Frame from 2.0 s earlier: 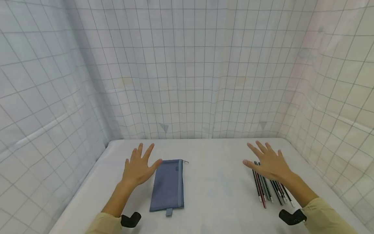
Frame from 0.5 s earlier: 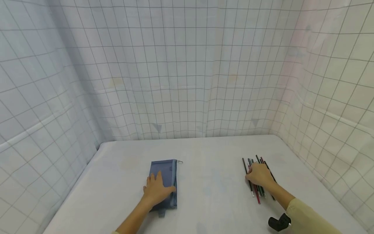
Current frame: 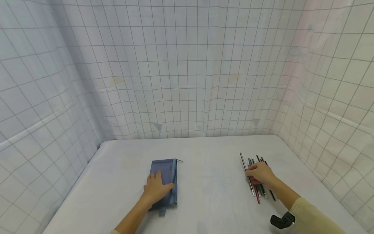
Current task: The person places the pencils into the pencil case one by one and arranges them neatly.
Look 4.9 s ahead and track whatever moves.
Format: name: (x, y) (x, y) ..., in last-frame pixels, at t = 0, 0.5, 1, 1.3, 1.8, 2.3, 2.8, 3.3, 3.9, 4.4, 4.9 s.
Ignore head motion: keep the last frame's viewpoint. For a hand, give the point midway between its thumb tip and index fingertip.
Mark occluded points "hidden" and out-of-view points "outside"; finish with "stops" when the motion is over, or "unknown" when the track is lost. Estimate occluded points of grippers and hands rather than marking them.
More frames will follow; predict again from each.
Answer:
black and silver striped pencil: (247, 174) (236, 173) (216, 173) (207, 174) (197, 177) (188, 178) (179, 179) hidden hidden hidden hidden
right hand: (241, 172) (230, 171) (210, 172) (200, 173) (191, 175) (181, 177) (172, 175) (169, 176) (173, 174) (182, 172) (195, 170)

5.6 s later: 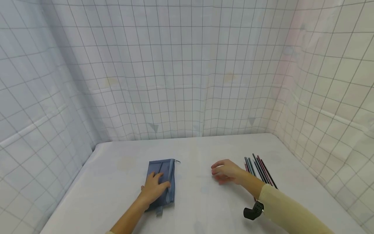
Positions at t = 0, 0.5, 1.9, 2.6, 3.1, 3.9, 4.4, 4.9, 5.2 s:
red striped pencil: (250, 181) (250, 181) (250, 181) (253, 182) (254, 180) (244, 176) (239, 176) (234, 177) (229, 178)
right hand: (206, 169) (217, 167) (240, 168) (241, 170) (241, 166) (234, 165) (229, 165) (223, 165) (219, 165)

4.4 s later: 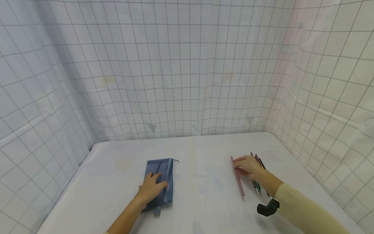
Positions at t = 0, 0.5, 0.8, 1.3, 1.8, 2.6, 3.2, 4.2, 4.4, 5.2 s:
red striped pencil: (238, 176) (232, 177) (227, 178) (220, 178) (213, 178) (197, 178) (183, 182) (173, 181) (172, 181) hidden
right hand: (228, 164) (222, 164) (217, 165) (209, 166) (202, 166) (187, 167) (173, 171) (165, 169) (165, 169) (169, 164)

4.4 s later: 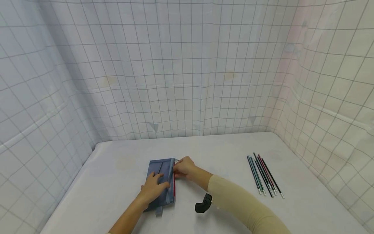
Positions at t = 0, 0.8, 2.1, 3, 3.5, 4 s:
right hand: (167, 168) (171, 164) (216, 159) (239, 160) (244, 165) (246, 168)

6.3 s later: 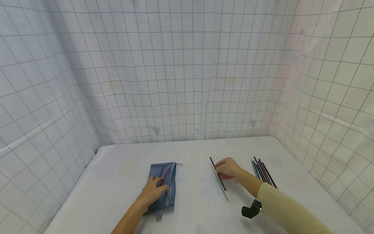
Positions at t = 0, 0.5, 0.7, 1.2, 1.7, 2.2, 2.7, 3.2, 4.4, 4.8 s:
dark pencil with white eraser: (219, 175) (211, 178) (207, 178) (197, 180) (188, 181) (181, 182) (177, 182) (173, 183) hidden hidden
right hand: (210, 169) (202, 171) (198, 171) (188, 173) (179, 175) (172, 175) (169, 173) (167, 172) (162, 173) (165, 171)

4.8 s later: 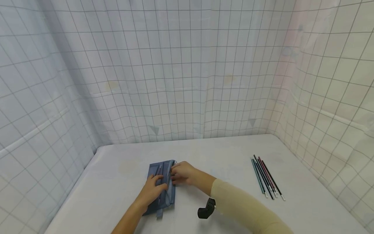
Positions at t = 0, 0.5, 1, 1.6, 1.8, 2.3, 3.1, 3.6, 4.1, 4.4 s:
teal pencil: (257, 176) (257, 176) (257, 176) (257, 176) (257, 176) (257, 176) (257, 176) (256, 176) (254, 174) (252, 170)
right hand: (165, 171) (173, 170) (187, 168) (206, 166) (213, 166) (229, 166) (247, 169) (248, 169) (246, 165) (243, 161)

